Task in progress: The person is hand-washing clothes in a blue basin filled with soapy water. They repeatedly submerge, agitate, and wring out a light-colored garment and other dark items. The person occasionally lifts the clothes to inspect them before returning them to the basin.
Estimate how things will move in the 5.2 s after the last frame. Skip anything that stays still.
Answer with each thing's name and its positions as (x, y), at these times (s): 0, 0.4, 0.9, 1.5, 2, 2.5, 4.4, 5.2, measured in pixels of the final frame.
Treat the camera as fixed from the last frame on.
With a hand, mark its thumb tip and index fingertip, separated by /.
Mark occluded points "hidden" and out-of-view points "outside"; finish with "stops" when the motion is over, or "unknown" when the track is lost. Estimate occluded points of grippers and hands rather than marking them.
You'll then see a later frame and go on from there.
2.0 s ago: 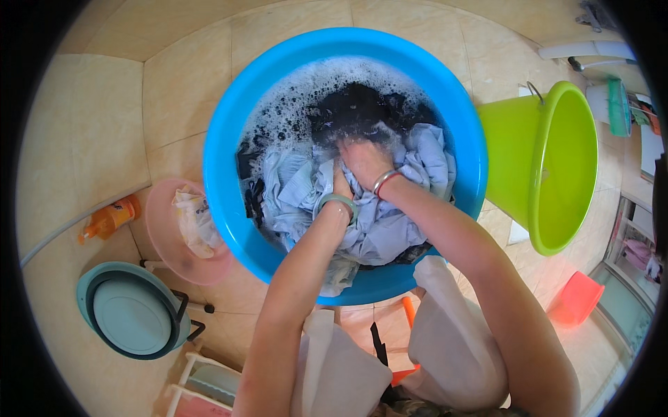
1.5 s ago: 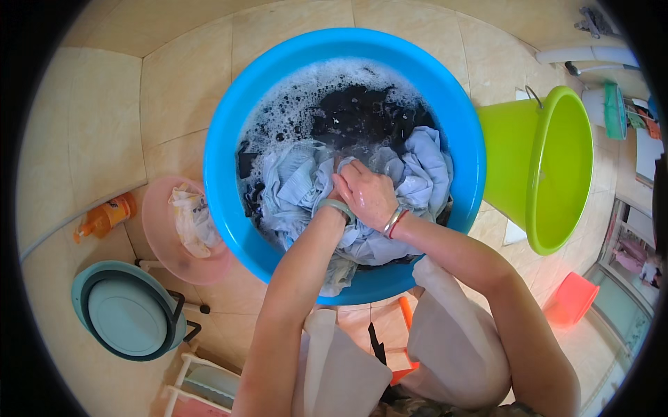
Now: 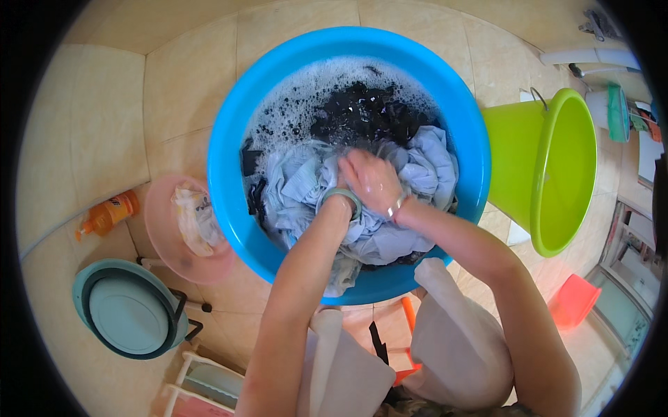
right hand: (344, 166)/(352, 170) (346, 134)/(354, 143) (342, 156)/(351, 158) (340, 160)/(348, 164) (341, 189)/(349, 188) (345, 164)/(352, 163) (410, 116)/(403, 146) (376, 240)/(384, 234)

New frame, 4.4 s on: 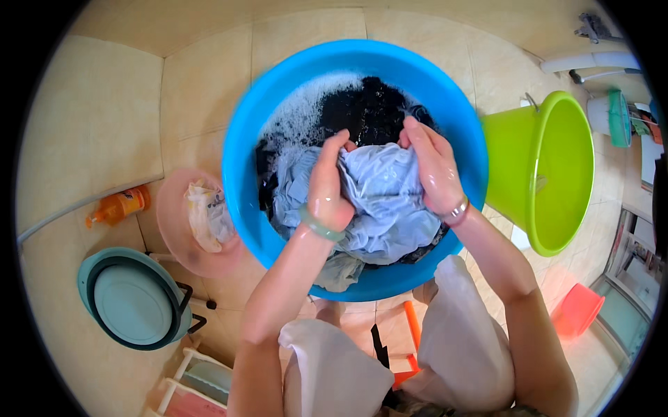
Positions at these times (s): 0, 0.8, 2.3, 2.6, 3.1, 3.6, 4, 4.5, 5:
light blue garment: (371, 200) (369, 189) (363, 192) (362, 201) (365, 205) (368, 202) (369, 199) (371, 201) (367, 182)
black garment: (365, 113) (365, 113) (365, 113) (365, 113) (360, 113) (384, 102) stops
left hand: (343, 133)/(350, 147) (372, 208)/(355, 194) (353, 138)/(340, 111) (334, 142)/(334, 131) (343, 135)/(346, 132) (346, 142)/(359, 138) (362, 161)/(337, 140) (368, 169)/(355, 145) (337, 132)/(321, 115)
right hand: (411, 119)/(405, 147) (379, 235)/(387, 230) (359, 145)/(379, 115) (352, 137)/(362, 129) (367, 160)/(372, 153) (393, 146)/(384, 146) (392, 151)/(408, 125) (404, 158)/(425, 137) (383, 115)/(390, 95)

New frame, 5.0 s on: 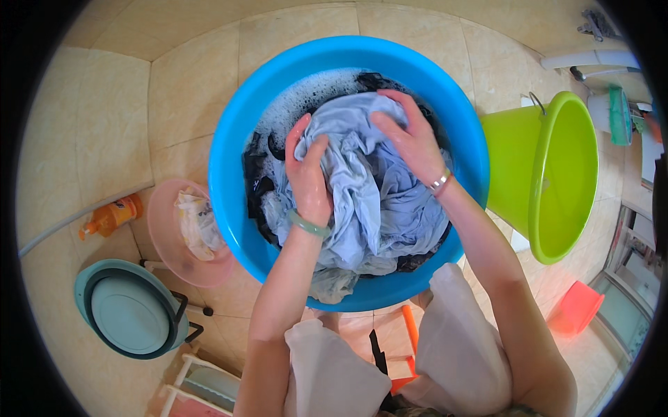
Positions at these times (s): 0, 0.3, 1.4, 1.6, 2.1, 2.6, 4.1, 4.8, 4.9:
light blue garment: (360, 190) (360, 198) (361, 206) (360, 209) (366, 213) (366, 212) (358, 216) (361, 212) (363, 208)
left hand: (326, 137)/(310, 119) (352, 158)/(328, 119) (341, 159)/(327, 136) (349, 150)/(347, 128) (351, 171)/(362, 176) (350, 173)/(367, 176) (351, 175)/(362, 178) (346, 172)/(364, 177) (348, 170)/(365, 175)
right hand: (376, 117)/(384, 95) (353, 134)/(362, 106) (370, 137)/(370, 118) (355, 211)/(347, 190) (346, 154)/(357, 153) (354, 150)/(365, 153) (347, 185)/(353, 186) (349, 154)/(356, 158) (350, 155)/(357, 157)

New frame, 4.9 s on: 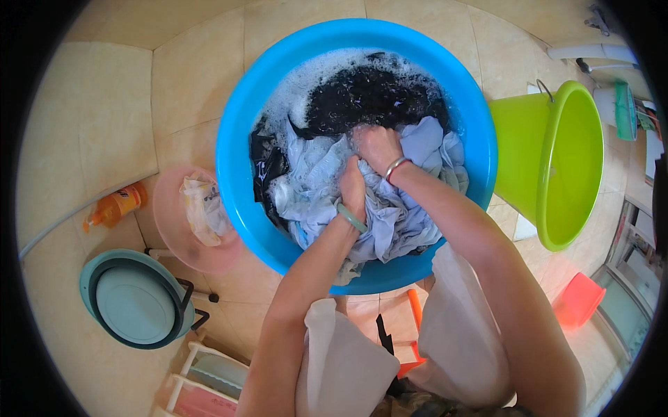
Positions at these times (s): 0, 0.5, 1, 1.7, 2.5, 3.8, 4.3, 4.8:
left hand: (352, 156)/(368, 161) (347, 159)/(365, 163) (352, 159)/(367, 163) (350, 158)/(367, 161) (349, 159)/(363, 163) (374, 171)/(372, 168) (337, 155)/(364, 156) (382, 209)/(386, 196)
right hand: (353, 141)/(360, 143) (350, 138)/(358, 145) (347, 155)/(354, 157) (354, 139)/(360, 143) (346, 156)/(355, 162) (350, 186)/(354, 186) (363, 130)/(367, 132) (420, 204)/(390, 166)

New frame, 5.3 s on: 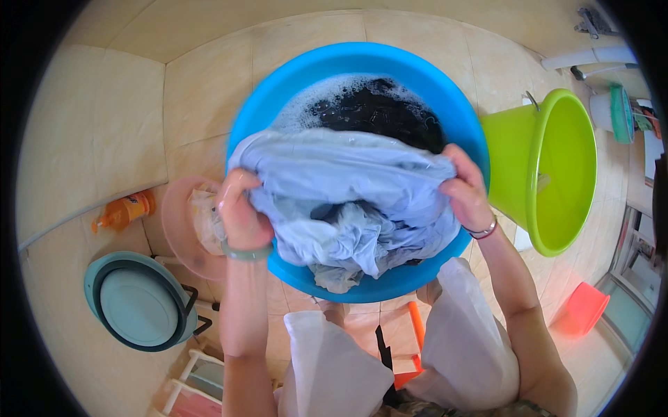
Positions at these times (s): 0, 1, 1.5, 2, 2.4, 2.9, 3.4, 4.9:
light blue garment: (350, 190) (363, 204) (368, 190) (369, 200) (370, 201) (370, 207) (368, 194) (369, 206)
left hand: (256, 181)/(264, 156) (337, 136)/(330, 127) (349, 151)/(361, 150) (343, 150)/(357, 153) (346, 147)/(349, 149) (341, 141)/(334, 134) (351, 151)/(353, 134) (345, 138)/(339, 139)
right hand: (436, 184)/(438, 172) (361, 141)/(354, 120) (316, 252)/(322, 241) (324, 206)/(332, 205) (382, 120)/(386, 123) (382, 143)/(373, 132) (322, 242)/(330, 231) (383, 142)/(380, 138)

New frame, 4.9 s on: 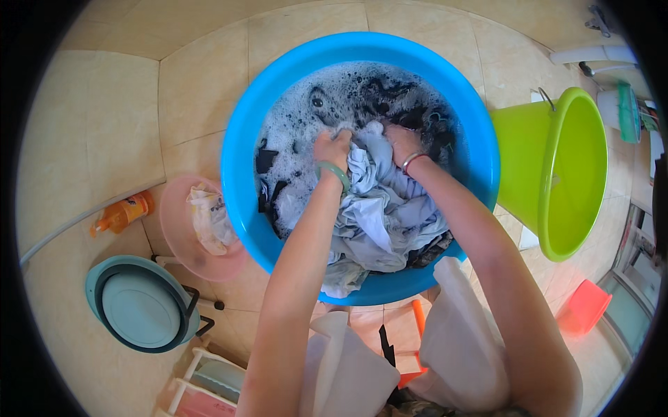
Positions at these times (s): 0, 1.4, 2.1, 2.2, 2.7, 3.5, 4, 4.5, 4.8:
light blue garment: (373, 203) (372, 189) (370, 200) (375, 191) (377, 203) (379, 200) (372, 191) (371, 199) (346, 203)
left hand: (347, 133)/(341, 134) (342, 136)/(329, 116) (344, 135)/(346, 127) (346, 135)/(357, 126) (339, 151)/(334, 156) (347, 135)/(339, 125) (337, 141)/(355, 136) (332, 149)/(345, 157) (234, 182)/(281, 221)
right hand: (387, 136)/(384, 133) (386, 118)/(397, 110) (363, 182)/(357, 170) (323, 252)/(330, 240) (303, 189)/(315, 191) (390, 142)/(384, 133) (299, 249)/(316, 240) (370, 120)/(381, 132) (414, 231)/(426, 221)

